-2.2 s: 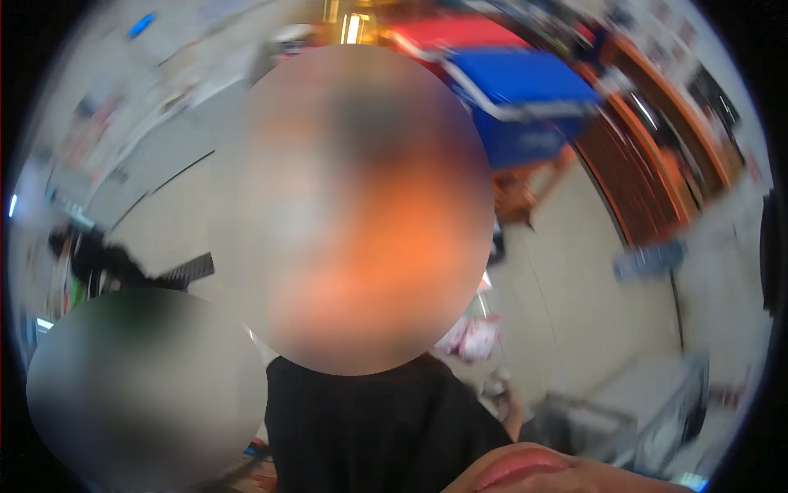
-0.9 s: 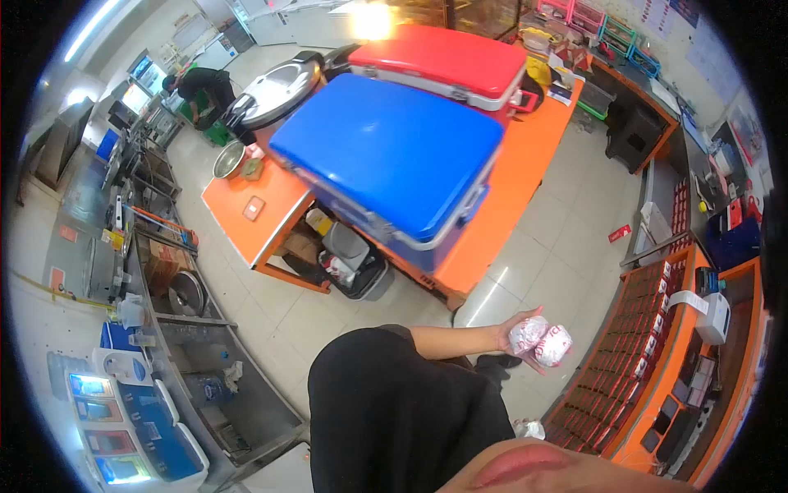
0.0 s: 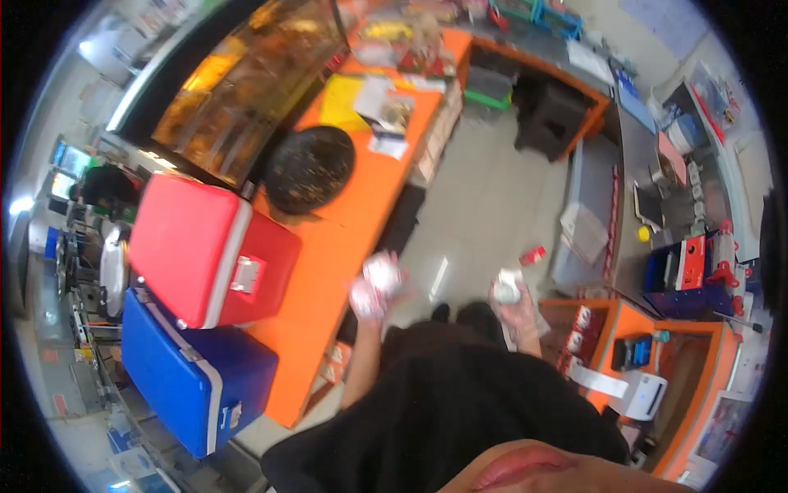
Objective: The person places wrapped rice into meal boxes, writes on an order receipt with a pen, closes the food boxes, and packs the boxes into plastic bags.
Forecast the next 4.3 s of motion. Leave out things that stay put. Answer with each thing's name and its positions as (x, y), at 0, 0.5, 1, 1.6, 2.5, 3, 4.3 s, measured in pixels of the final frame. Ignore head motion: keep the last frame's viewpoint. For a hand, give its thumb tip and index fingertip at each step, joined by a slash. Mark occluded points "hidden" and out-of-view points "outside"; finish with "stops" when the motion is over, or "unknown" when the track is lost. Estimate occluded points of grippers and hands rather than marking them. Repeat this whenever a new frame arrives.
paper-wrapped rice ball: (507, 287) (510, 99) (432, 51) (430, 59) hidden hidden hidden
paper-wrapped rice ball: (383, 272) (430, 154) (409, 131) (417, 85) (426, 45) stops
paper-wrapped rice ball: (368, 297) (433, 140) (420, 106) (426, 59) (436, 49) (402, 47) (403, 65)
left hand: (338, 280)/(383, 255) (406, 127)/(437, 112) (397, 103)/(405, 88) (407, 53)/(402, 53) (427, 38)/(427, 47) (411, 44)/(398, 43) outside
right hand: (520, 281)/(507, 275) (506, 101)/(508, 92) (429, 57)/(429, 51) (425, 66)/(427, 64) (425, 27)/(419, 30) (432, 21)/(426, 20) outside

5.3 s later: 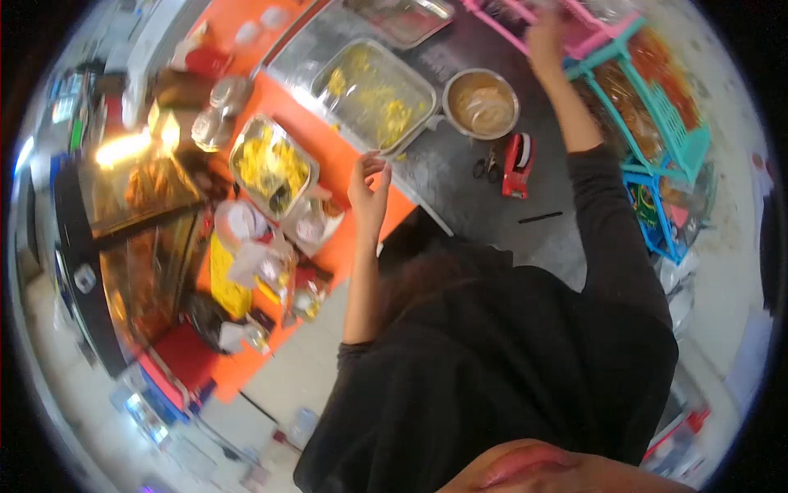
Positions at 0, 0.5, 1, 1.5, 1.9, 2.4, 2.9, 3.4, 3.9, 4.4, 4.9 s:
white order receipt: hidden hidden (434, 148) (361, 201) (361, 187) stops
black pen: (540, 217) (540, 217) (543, 239) (453, 225) (381, 188) (372, 209) (389, 190) (388, 193) (393, 190) (396, 192) (379, 188)
left hand: (388, 170)/(371, 153) (353, 242)/(351, 234) (431, 163)/(432, 154) (381, 221)/(369, 204) (374, 208)/(358, 192) (377, 208)/(364, 200) stops
right hand: (526, 27)/(529, 19) (558, 202)/(566, 190) (542, 238)/(544, 230) (471, 220)/(457, 229) (371, 178)/(366, 181) (367, 210)/(356, 178) (367, 187)/(369, 187) (365, 189)/(367, 187) (369, 185)/(373, 187) (370, 188)/(374, 190) (374, 186)/(361, 183)

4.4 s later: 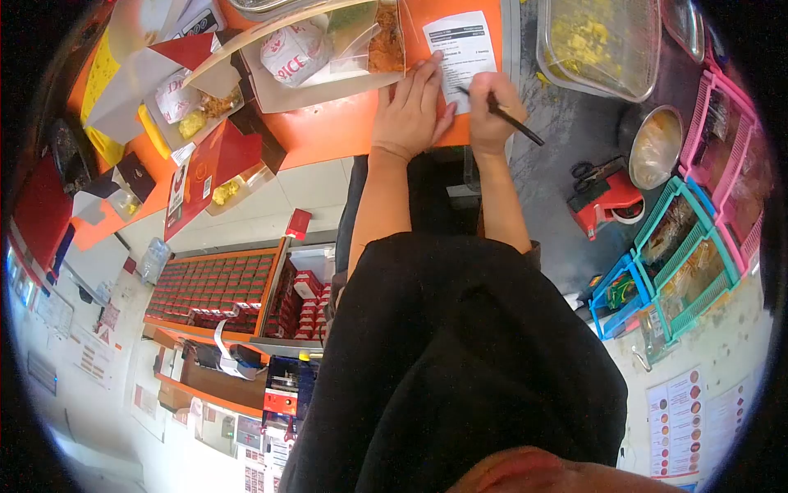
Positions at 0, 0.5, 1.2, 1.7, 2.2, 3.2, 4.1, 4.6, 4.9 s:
tan meal box: (325, 55) (325, 55) (350, 62) (355, 118) (352, 108) (471, 181) (541, 273) (525, 272) (525, 272)
black pen: (501, 115) (479, 83) (490, 103) (499, 118) stops
left hand: (452, 104)/(434, 71) (451, 104)/(437, 71) (244, 80)/(265, 38) (305, 152)/(288, 103) (329, 144)/(358, 110) (442, 219)/(483, 180) (520, 297)/(575, 286) (458, 106)/(449, 72) (460, 67)/(447, 18)
right hand: (477, 76)/(477, 83) (485, 80)/(471, 57) (457, 58)/(443, 10) (409, 142)/(430, 83) (391, 146)/(365, 91) (584, 239)/(578, 227) (532, 280)/(538, 272) (588, 240)/(583, 226) (567, 232)/(557, 226)

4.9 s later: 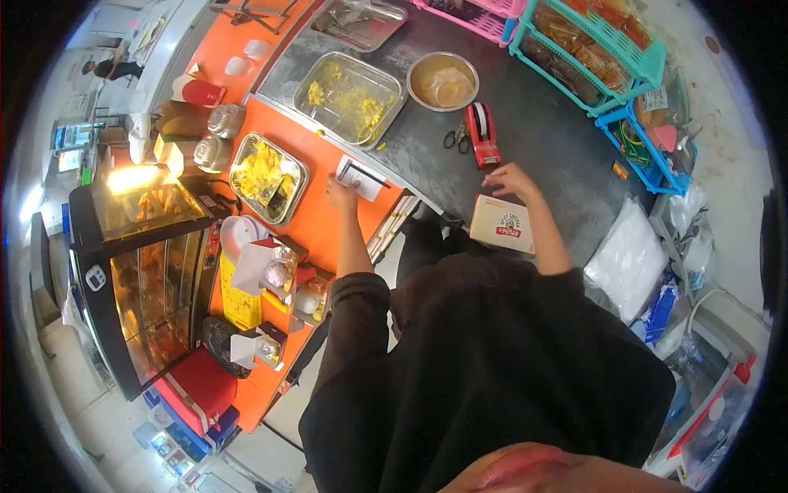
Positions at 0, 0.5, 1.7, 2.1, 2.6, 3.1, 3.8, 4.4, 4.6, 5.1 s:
tan meal box: (504, 224) (504, 224) (513, 229) (505, 227) (498, 228) (503, 224) (606, 180) stops
white order receipt: (361, 179) (460, 201) (451, 159) (534, 227) (520, 230) (533, 225) hidden hidden hidden hidden
white order receipt: hidden hidden hidden hidden hidden hidden (301, 308) (298, 317) (310, 338) (343, 203)
black pen: (368, 175) (368, 175) (368, 175) (368, 175) (368, 175) (368, 175) (368, 175) (345, 211) (371, 222) (372, 164)
left hand: (357, 182)/(333, 174) (456, 207)/(454, 176) (462, 187)/(449, 139) (542, 194)/(547, 187) (527, 208)/(533, 200) (454, 183)/(463, 177) (310, 324)/(307, 327) (306, 327)/(292, 344) (316, 340)/(303, 355) (345, 215)/(334, 199)
right hand: (487, 174)/(485, 180) (470, 175)/(455, 166) (496, 200)/(486, 212) (526, 257)/(512, 265) (510, 250)/(505, 255) (501, 238)/(491, 203) (375, 208)/(357, 203) (345, 223)/(338, 217) (360, 233)/(357, 223) (355, 153)/(346, 160)

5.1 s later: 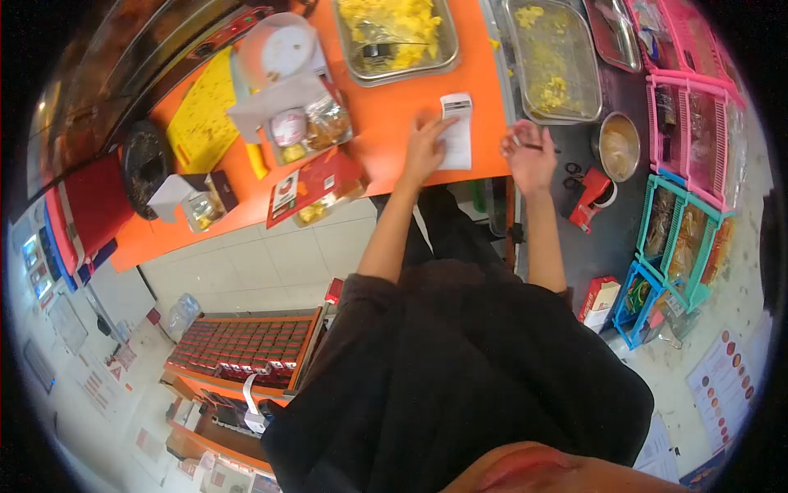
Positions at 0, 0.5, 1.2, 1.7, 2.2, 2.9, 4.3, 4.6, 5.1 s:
white order receipt: (456, 131) (456, 106) (457, 109) stops
black pen: (537, 148) (479, 121) (483, 129) (480, 132) (494, 131) (484, 147) (479, 144) stops
left hand: (450, 146)/(457, 121) (458, 129)/(439, 96) (446, 124)/(437, 97) (445, 124)/(437, 96) (447, 124)/(437, 96) (447, 127)/(438, 97) (449, 128)/(439, 96) (425, 133)/(439, 116) (322, 311)/(338, 278)
right hand: (546, 130)/(525, 118) (459, 101)/(460, 106) (467, 107)/(464, 112) (464, 108)/(462, 114) (481, 106)/(475, 117) (470, 118)/(468, 127) (477, 136)/(470, 125) (442, 181)/(438, 151) (385, 209)/(386, 195)

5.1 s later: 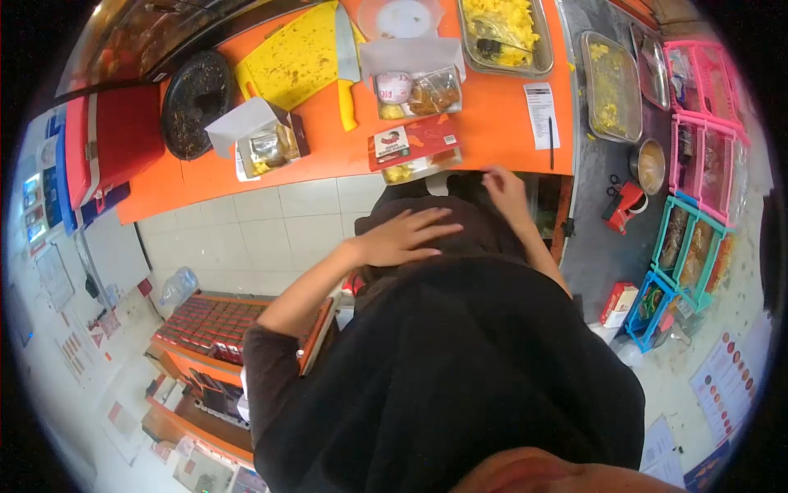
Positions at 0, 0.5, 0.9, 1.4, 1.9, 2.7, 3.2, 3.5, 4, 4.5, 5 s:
red meal box: (415, 148) (415, 148) (417, 148) (429, 132) (417, 141) (425, 149) (421, 149) (428, 149) (513, 179) (624, 213) (629, 252)
clear sauce packet: (437, 89) (437, 89) (442, 88) (410, 162) hidden hidden hidden hidden hidden hidden hidden
orange sauce packet: hidden hidden (439, 145) (488, 167) (432, 88) stops
left hand: (439, 256)/(457, 226) (405, 92)/(410, 81) (441, 80)/(429, 71) (396, 138)/(397, 130) (413, 141)/(401, 131) (411, 181)/(404, 137) (402, 176)/(424, 151) (418, 179)/(428, 145) (486, 198)/(514, 165) (603, 228)/(633, 207) (614, 268)/(644, 249)
right hand: (484, 179)/(484, 167) (413, 167)/(409, 152) (445, 143)/(440, 128) (506, 153)/(505, 139) (484, 92)/(483, 81) (452, 157)/(448, 124) (433, 177)/(419, 136) (434, 172)/(429, 136) (625, 227)/(624, 226) (613, 237)/(605, 240) (609, 260)/(609, 255)

